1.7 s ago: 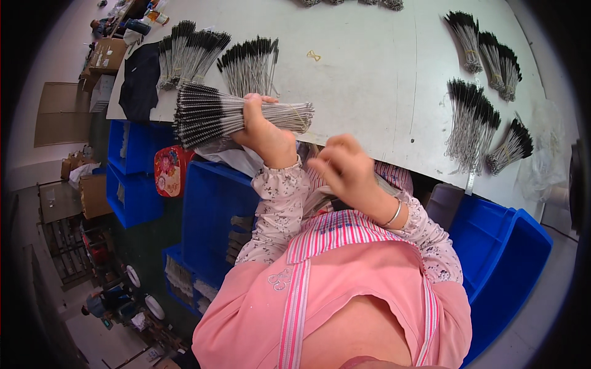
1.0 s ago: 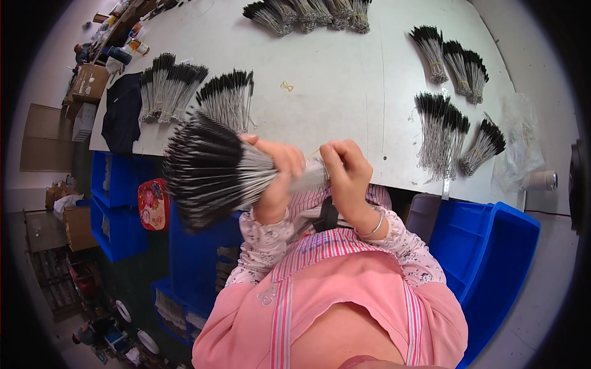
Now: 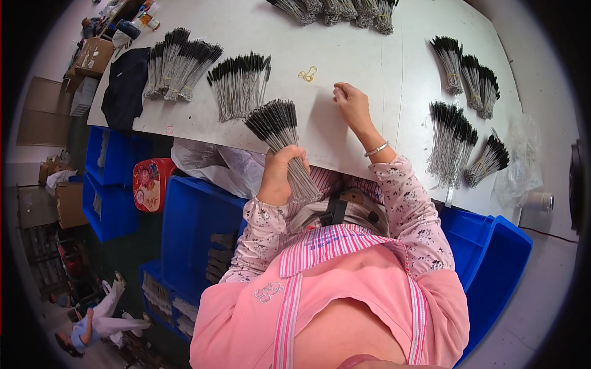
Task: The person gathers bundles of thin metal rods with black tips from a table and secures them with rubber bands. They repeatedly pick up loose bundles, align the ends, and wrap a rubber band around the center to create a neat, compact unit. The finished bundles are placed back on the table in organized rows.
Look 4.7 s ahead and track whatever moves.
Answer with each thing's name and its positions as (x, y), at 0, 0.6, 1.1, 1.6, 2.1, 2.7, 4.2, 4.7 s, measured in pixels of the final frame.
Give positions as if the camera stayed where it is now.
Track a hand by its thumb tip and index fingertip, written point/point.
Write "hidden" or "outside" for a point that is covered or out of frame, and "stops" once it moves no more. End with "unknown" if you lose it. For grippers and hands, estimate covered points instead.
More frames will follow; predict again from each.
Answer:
bundle of black-tipped wire brushes: (284, 146) (284, 145) (331, 120) (356, 129) (361, 132) (367, 135) (398, 134) (383, 134)
bundle of black-tipped wire brushes: hidden hidden hidden hidden (336, 127) (332, 135) (325, 107) (312, 91)
left hand: (299, 149)/(298, 138) (300, 149)/(297, 151) (333, 103)/(342, 116) (369, 134)/(353, 127) (354, 136)/(352, 136) (338, 139)/(342, 139) (336, 116)/(315, 103) (331, 108)/(297, 81)
right hand: (338, 89)/(335, 86) (309, 93)/(310, 96) (342, 133)/(331, 130) (364, 136)/(353, 137) (351, 141)/(350, 139) (352, 144)/(353, 135) (382, 136)/(384, 132) (366, 142)/(365, 140)

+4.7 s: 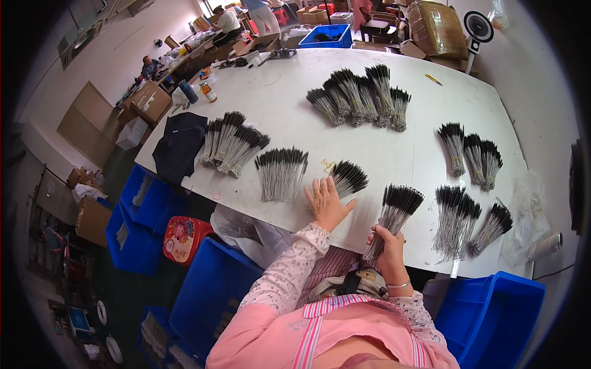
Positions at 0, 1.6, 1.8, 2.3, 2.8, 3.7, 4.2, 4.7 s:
bundle of black-tipped wire brushes: (392, 220) (364, 228) (363, 230) (364, 230) (363, 227) (365, 228) (366, 227) (375, 227)
left hand: (353, 199)/(328, 175) (374, 252)/(377, 246) (376, 255)/(379, 247) (376, 260)/(377, 250) (376, 256)/(377, 247) (375, 256)/(377, 245) (375, 255)/(377, 246) (374, 253)/(375, 240)
right hand: (378, 226)/(378, 225) (389, 228)/(384, 233) (390, 231)/(386, 237) (386, 234)/(384, 237) (384, 232)/(385, 239) (384, 229)/(381, 234) (382, 229)/(378, 231) (386, 227)/(379, 227)

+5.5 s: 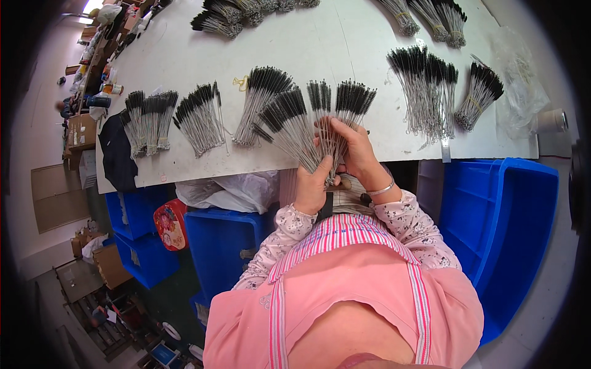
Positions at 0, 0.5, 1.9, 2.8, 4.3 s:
bundle of black-tipped wire brushes: (318, 129) (318, 129) (326, 142) (322, 129) (333, 130)
left hand: (328, 155)/(323, 140) (320, 154)/(325, 147) (336, 156)/(336, 150) (330, 153)/(328, 146) (317, 147)/(330, 140)
right hand: (336, 119)/(323, 122) (327, 122)/(324, 123) (339, 120)/(337, 128) (325, 124)/(325, 123) (330, 125)/(328, 124)

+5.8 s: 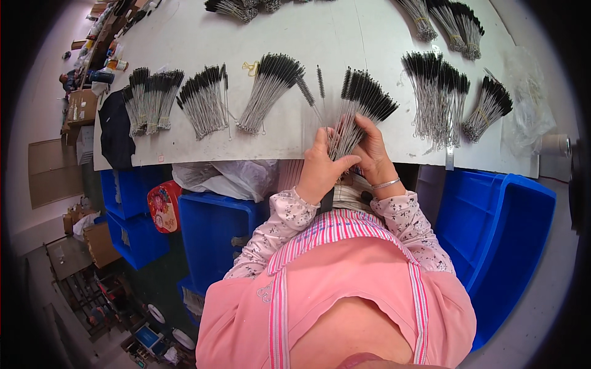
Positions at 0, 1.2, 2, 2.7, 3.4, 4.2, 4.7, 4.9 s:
bundle of black-tipped wire brushes: (353, 120) (349, 50) (323, 47) stops
bundle of black-tipped wire brushes: (266, 92) (276, 82) (235, 95) (249, 136) (299, 144) (286, 137) (288, 132) (286, 129)
left hand: (354, 155)/(337, 137) (273, 106)/(260, 99) (246, 108)/(250, 97) (264, 152)/(272, 128) (312, 155)/(325, 154) (318, 172)/(317, 154) (306, 170)/(309, 147) (302, 166)/(304, 143)
right hand: (358, 115)/(347, 113) (331, 55)/(358, 39) (308, 35)/(320, 30) (283, 96)/(291, 95) (320, 133)/(321, 139) (313, 123)/(310, 129) (306, 124)/(307, 124) (298, 125)/(300, 124)

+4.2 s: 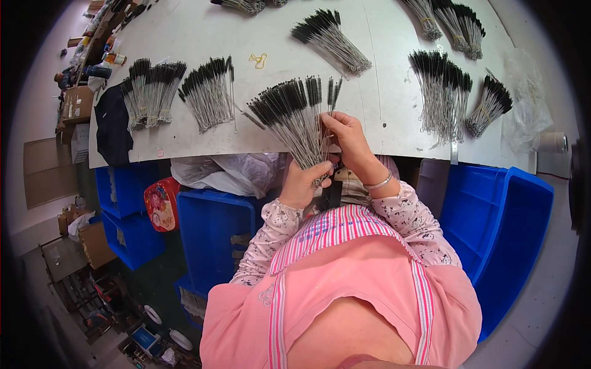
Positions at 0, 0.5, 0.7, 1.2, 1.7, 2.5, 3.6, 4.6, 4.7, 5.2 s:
bundle of black-tipped wire brushes: (297, 129) (299, 123) (297, 121) (297, 119) (300, 121) (303, 119) (313, 118) (308, 118) (308, 118) (314, 121)
left hand: (328, 165)/(326, 147) (317, 162)/(318, 140) (313, 158)/(314, 136) (309, 156)/(311, 133) (312, 159)/(313, 138) (314, 153)/(309, 137) (330, 154)/(311, 132) (321, 147)/(314, 134) (321, 147)/(314, 133) (328, 157)/(323, 143)
right hand: (323, 115)/(319, 122) (318, 116)/(317, 117) (310, 117)/(311, 117) (312, 114)/(308, 114) (309, 117)/(305, 117) (315, 113)/(307, 107) (332, 104)/(312, 101) (334, 101)/(310, 104) (333, 101)/(312, 103) (325, 108)/(306, 112)

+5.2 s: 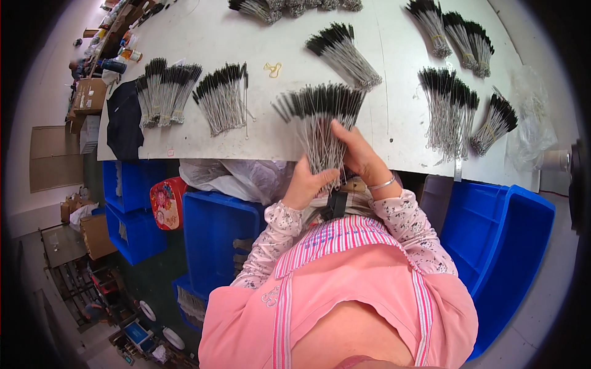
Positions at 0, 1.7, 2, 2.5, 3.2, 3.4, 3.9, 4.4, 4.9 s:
bundle of black-tipped wire brushes: (345, 57) (340, 53) (345, 65) (345, 125) (347, 147) (352, 147) (318, 89) (304, 102) (319, 111)
left hand: (335, 168)/(331, 154) (312, 160)/(325, 160) (335, 159)/(323, 141) (352, 163)/(383, 125) (363, 166)/(378, 157) (363, 161)/(375, 149) (335, 95)/(320, 78) (329, 105)/(327, 86) (341, 114)/(337, 96)
right hand: (335, 120)/(316, 123) (336, 75)/(355, 37) (354, 93)/(362, 58) (355, 159)/(372, 130) (364, 171)/(358, 177) (396, 155)/(369, 171) (283, 93)/(279, 54) (287, 118)/(285, 87) (300, 102)/(302, 99)

